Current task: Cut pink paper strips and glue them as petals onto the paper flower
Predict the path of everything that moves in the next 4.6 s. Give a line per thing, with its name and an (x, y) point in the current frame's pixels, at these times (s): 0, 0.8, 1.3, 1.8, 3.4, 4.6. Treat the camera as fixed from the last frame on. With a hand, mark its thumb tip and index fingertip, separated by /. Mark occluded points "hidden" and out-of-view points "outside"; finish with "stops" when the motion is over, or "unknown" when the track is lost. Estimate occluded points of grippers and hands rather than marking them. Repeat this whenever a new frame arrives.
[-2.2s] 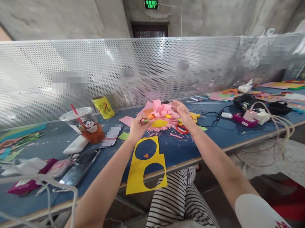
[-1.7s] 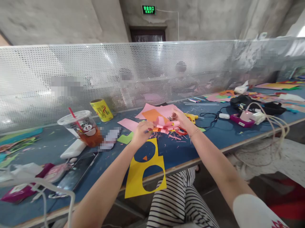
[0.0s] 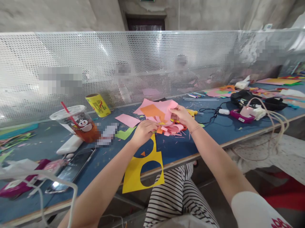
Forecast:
pink paper flower with yellow center: (166, 125) (163, 121) (162, 121) (157, 116) (152, 110) (153, 113)
left hand: (155, 129)/(158, 131) (154, 125)/(154, 123) (155, 124)/(153, 123) (149, 120)/(143, 118) (147, 117)/(141, 114) (146, 119)/(143, 114)
right hand: (169, 111)/(169, 108) (168, 113)/(167, 114) (170, 110)/(170, 111) (177, 104)/(178, 104) (166, 113)/(166, 110) (174, 106)/(175, 106)

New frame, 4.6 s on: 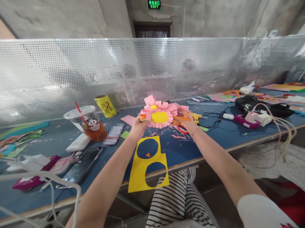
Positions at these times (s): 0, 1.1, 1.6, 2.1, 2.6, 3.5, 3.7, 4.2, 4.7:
pink paper flower with yellow center: (159, 115) (163, 117) (162, 120) (162, 121) (156, 118) (157, 118) (157, 118) (157, 120) (158, 122)
left hand: (153, 121)/(150, 115) (151, 121)/(152, 119) (154, 122)/(152, 121) (154, 122)/(154, 119) (149, 121)/(151, 121) (150, 124)/(153, 123) (151, 124)/(153, 124) (155, 127)/(158, 126) (152, 125)/(158, 123)
right hand: (179, 109)/(180, 109) (172, 120)/(170, 116) (176, 111)/(170, 112) (176, 110)/(169, 112) (170, 133)/(163, 122) (169, 125)/(160, 121) (169, 124)/(160, 121) (166, 126)/(158, 122) (167, 121)/(160, 123)

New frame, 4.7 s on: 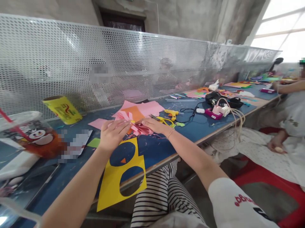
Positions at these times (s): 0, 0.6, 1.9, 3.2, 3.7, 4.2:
pink paper flower with yellow center: (132, 125) (130, 112) (132, 120) (139, 131) (140, 130) (141, 128)
left hand: (125, 129)/(132, 125) (121, 122)/(117, 118) (119, 125)/(124, 123) (131, 140)/(134, 140) unknown
right hand: (142, 123)/(135, 126) (153, 110)/(150, 106) (151, 117)/(148, 115) (169, 116)/(172, 112) (168, 116)/(169, 116) unknown

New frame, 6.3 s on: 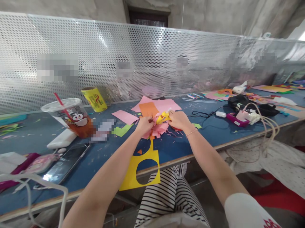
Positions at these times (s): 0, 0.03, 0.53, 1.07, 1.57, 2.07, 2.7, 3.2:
yellow hot glue gun: (164, 117) (164, 117) (165, 118) (164, 118) (166, 117) (169, 117) (184, 104) (185, 105)
left hand: (153, 123)/(153, 124) (153, 123)/(153, 124) (153, 123)/(153, 125) (153, 124)/(154, 125) (153, 124)/(154, 125) (154, 123)/(154, 125) (158, 124)/(159, 127) (158, 126)/(161, 127)
right hand: (170, 120)/(169, 116) (170, 120)/(169, 115) (170, 120)/(168, 115) (171, 119)/(169, 115) (172, 119)/(171, 115) (172, 120)/(173, 116) (182, 111)/(185, 108) (183, 111)/(186, 108)

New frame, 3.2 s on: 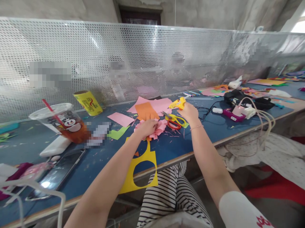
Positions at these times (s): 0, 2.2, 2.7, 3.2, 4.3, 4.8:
pink paper flower with yellow center: (156, 128) (155, 129) (151, 131) (152, 129) (151, 127) (153, 119)
yellow hot glue gun: (178, 104) (182, 113) stops
left hand: (155, 127)/(157, 127) (154, 125)/(158, 122) (151, 120)/(154, 119) (153, 139)/(156, 130) (161, 136)/(160, 122) (150, 121)/(149, 112)
right hand: (179, 110)/(182, 107) (172, 114)/(171, 116) unknown

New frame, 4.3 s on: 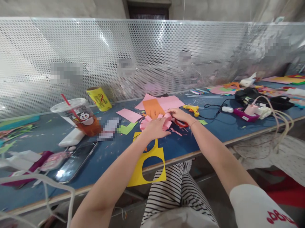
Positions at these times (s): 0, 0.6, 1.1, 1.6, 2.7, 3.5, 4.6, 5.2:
pink paper flower with yellow center: (158, 124) (161, 115) (158, 113) (159, 123) (161, 127) stops
left hand: (169, 132)/(168, 119) (158, 117)/(158, 108) (146, 108)/(146, 102) unknown
right hand: (174, 116)/(165, 115) (172, 113)/(168, 108) (173, 104)/(171, 100) (176, 100)/(169, 104) (167, 113)/(164, 107) (167, 113)/(165, 107) (170, 115)/(167, 109) (168, 114)/(168, 111)

